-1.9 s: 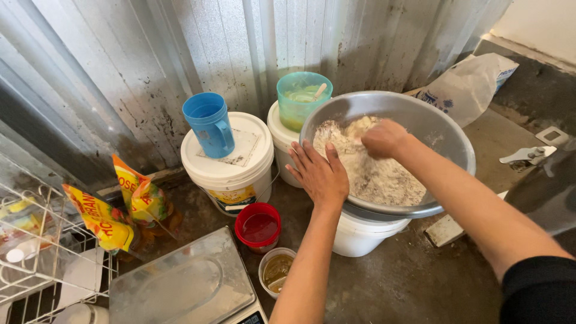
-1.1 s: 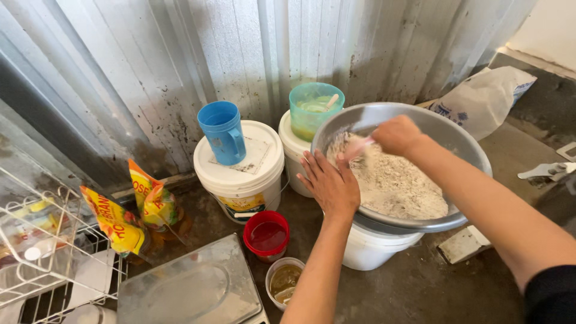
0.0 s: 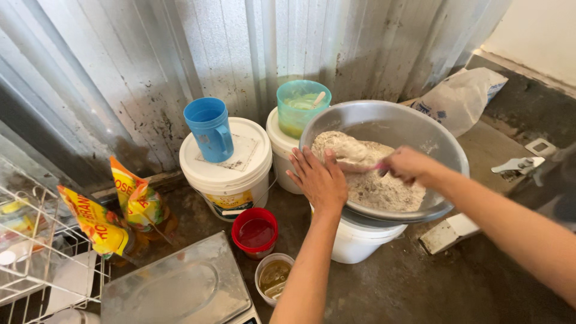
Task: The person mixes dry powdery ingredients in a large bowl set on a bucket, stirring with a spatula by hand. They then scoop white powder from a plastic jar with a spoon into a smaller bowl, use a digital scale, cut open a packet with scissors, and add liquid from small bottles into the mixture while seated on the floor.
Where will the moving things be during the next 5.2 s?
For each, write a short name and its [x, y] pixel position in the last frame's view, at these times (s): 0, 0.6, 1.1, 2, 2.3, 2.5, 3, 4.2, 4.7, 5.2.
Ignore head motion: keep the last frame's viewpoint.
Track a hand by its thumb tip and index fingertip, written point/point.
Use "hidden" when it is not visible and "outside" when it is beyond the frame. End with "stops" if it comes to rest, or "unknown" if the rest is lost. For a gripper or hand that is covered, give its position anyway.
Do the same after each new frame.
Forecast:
pink plastic spatula: [371, 167] [382, 167] [392, 166] outside outside outside outside outside stops
left hand: [330, 152]/[304, 147] [328, 151]/[302, 147] [339, 157]/[304, 144] outside outside outside outside outside outside unknown
right hand: [380, 162]/[380, 173] [387, 173]/[387, 171] [408, 173]/[413, 172] outside outside outside outside outside outside unknown

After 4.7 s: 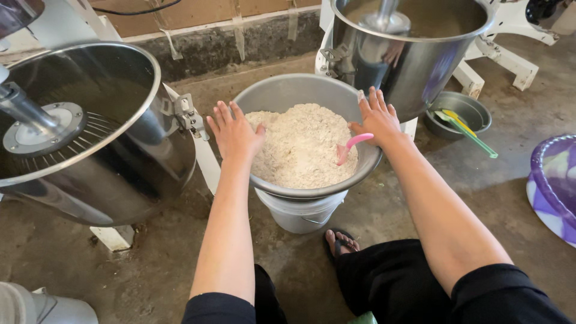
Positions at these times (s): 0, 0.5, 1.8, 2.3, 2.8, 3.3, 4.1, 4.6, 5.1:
right hand: [347, 127]/[360, 91] [349, 123]/[361, 88] outside outside unknown

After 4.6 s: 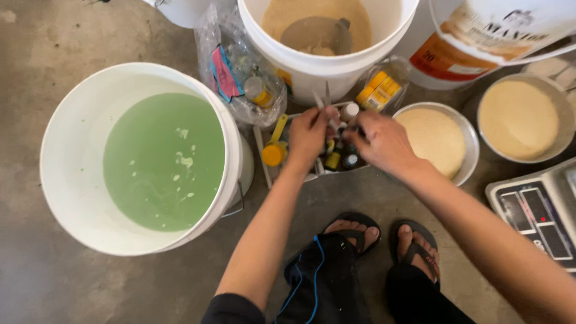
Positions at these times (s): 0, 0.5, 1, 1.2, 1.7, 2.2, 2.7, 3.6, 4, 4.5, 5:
black-handled scissors: [331, 117] [353, 131] [376, 132] [382, 139] [384, 142] [383, 143] [384, 144] [494, 124] [438, 151] [436, 153] [428, 157]
small sachet of white powder: hidden hidden hidden hidden hidden hidden hidden [442, 111] [422, 102] [424, 106] [424, 119]
small jar with orange-yellow lid: [273, 155] [273, 155] [273, 155] [273, 155] [264, 150] hidden hidden [277, 166] stops
left hand: [327, 110]/[332, 114] [336, 117]/[338, 116] [303, 151]/[286, 147] [299, 154]/[281, 145] [284, 147]/[280, 146] [277, 151]/[272, 149] [282, 139]/[275, 135] [444, 125]/[436, 128] [422, 107]/[417, 107] [427, 111]/[425, 111] [426, 121]/[426, 120]
right hand: [347, 136]/[358, 127] [344, 147]/[365, 133] [359, 144]/[376, 148] [364, 147]/[379, 154] [369, 152]/[383, 158] [368, 153]/[382, 162] [368, 153]/[381, 162] [458, 122]/[461, 124] [436, 154]/[426, 166] [426, 162]/[428, 178] [418, 164]/[418, 175]

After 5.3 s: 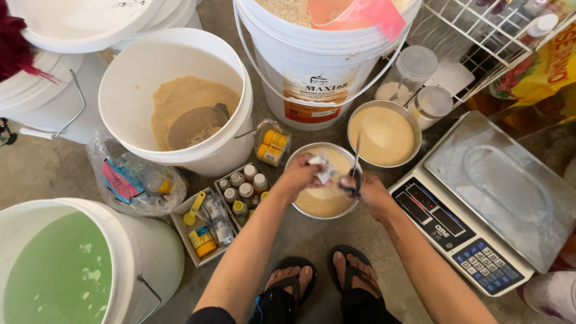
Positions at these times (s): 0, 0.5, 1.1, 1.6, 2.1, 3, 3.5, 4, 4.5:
black-handled scissors: [356, 167] [348, 154] [341, 157] [342, 157] [227, 135] [204, 166] [188, 173] [187, 165] [261, 146]
small sachet of white powder: [322, 168] [327, 181] [331, 170] [324, 161] [208, 143] hidden hidden hidden hidden
clear plastic bag of wrappers: [135, 178] [135, 178] [135, 178] [135, 178] [135, 178] [151, 157] [151, 160] [139, 159] [126, 178]
left hand: [323, 167]/[324, 162] [326, 183]/[320, 179] [319, 179]/[321, 167] [322, 166]/[319, 162] [213, 140]/[218, 141] [161, 174]/[148, 160] [125, 156]/[116, 150] [146, 187]/[96, 148] [247, 204]/[241, 206]
right hand: [342, 182]/[341, 182] [350, 173]/[355, 171] [337, 172]/[343, 175] [334, 172]/[336, 171] [230, 158]/[233, 144] [204, 177]/[203, 160] [185, 178]/[187, 163] [196, 164]/[198, 160] [246, 157]/[259, 143]

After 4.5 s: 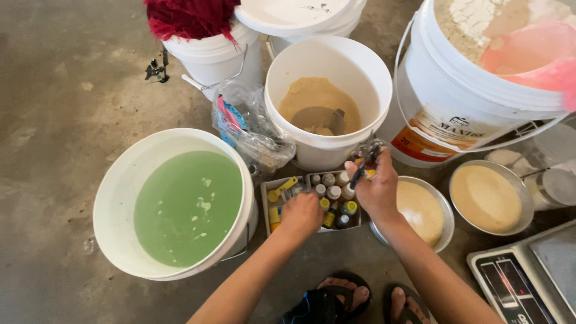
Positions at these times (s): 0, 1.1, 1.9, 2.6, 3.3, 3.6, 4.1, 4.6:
black-handled scissors: [364, 160] [455, 188] [482, 231] [489, 230] [532, 231] [519, 218] [506, 205] [509, 213]
small sachet of white powder: hidden [431, 182] [476, 188] [483, 203] [474, 204] [477, 203] [477, 194] [478, 198]
left hand: [318, 207]/[310, 206] [437, 162]/[431, 158] [471, 178]/[464, 187] [479, 193]/[471, 205] [471, 206]/[470, 198] [464, 206]/[470, 198] [467, 203]/[473, 176] [464, 208]/[463, 176]
right hand: [347, 164]/[364, 158] [435, 189]/[444, 181] [475, 235]/[456, 240] [476, 229]/[458, 243] [516, 219]/[502, 216] [496, 210]/[500, 205] [488, 206]/[487, 204] [488, 215]/[488, 212]

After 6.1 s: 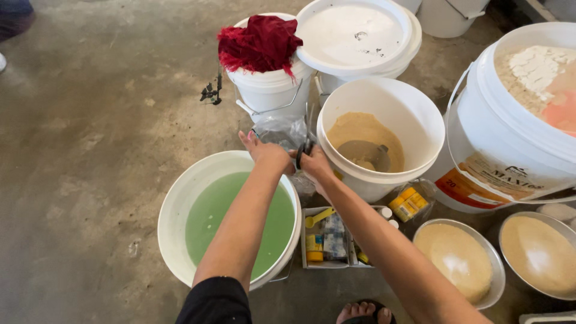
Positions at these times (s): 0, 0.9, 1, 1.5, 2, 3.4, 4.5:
black-handled scissors: [303, 149] [331, 255] stops
clear plastic jar of white powder: outside outside outside outside outside [508, 253] [449, 219]
translucent round jar lid: outside outside outside outside outside [550, 234] hidden
yellow measuring spoon: hidden hidden hidden hidden hidden [472, 252] [508, 253]
left hand: [285, 172]/[271, 153] [370, 182]/[368, 159] [394, 186]/[395, 165] [545, 251]/[557, 231] [536, 266]/[539, 238] [424, 207]/[465, 218] [391, 202]/[409, 199]
right hand: [292, 152]/[298, 153] [336, 236]/[337, 236] [333, 232]/[331, 224] [552, 233]/[570, 231] [564, 249]/outside [539, 233]/[513, 214] [541, 257]/[546, 265]

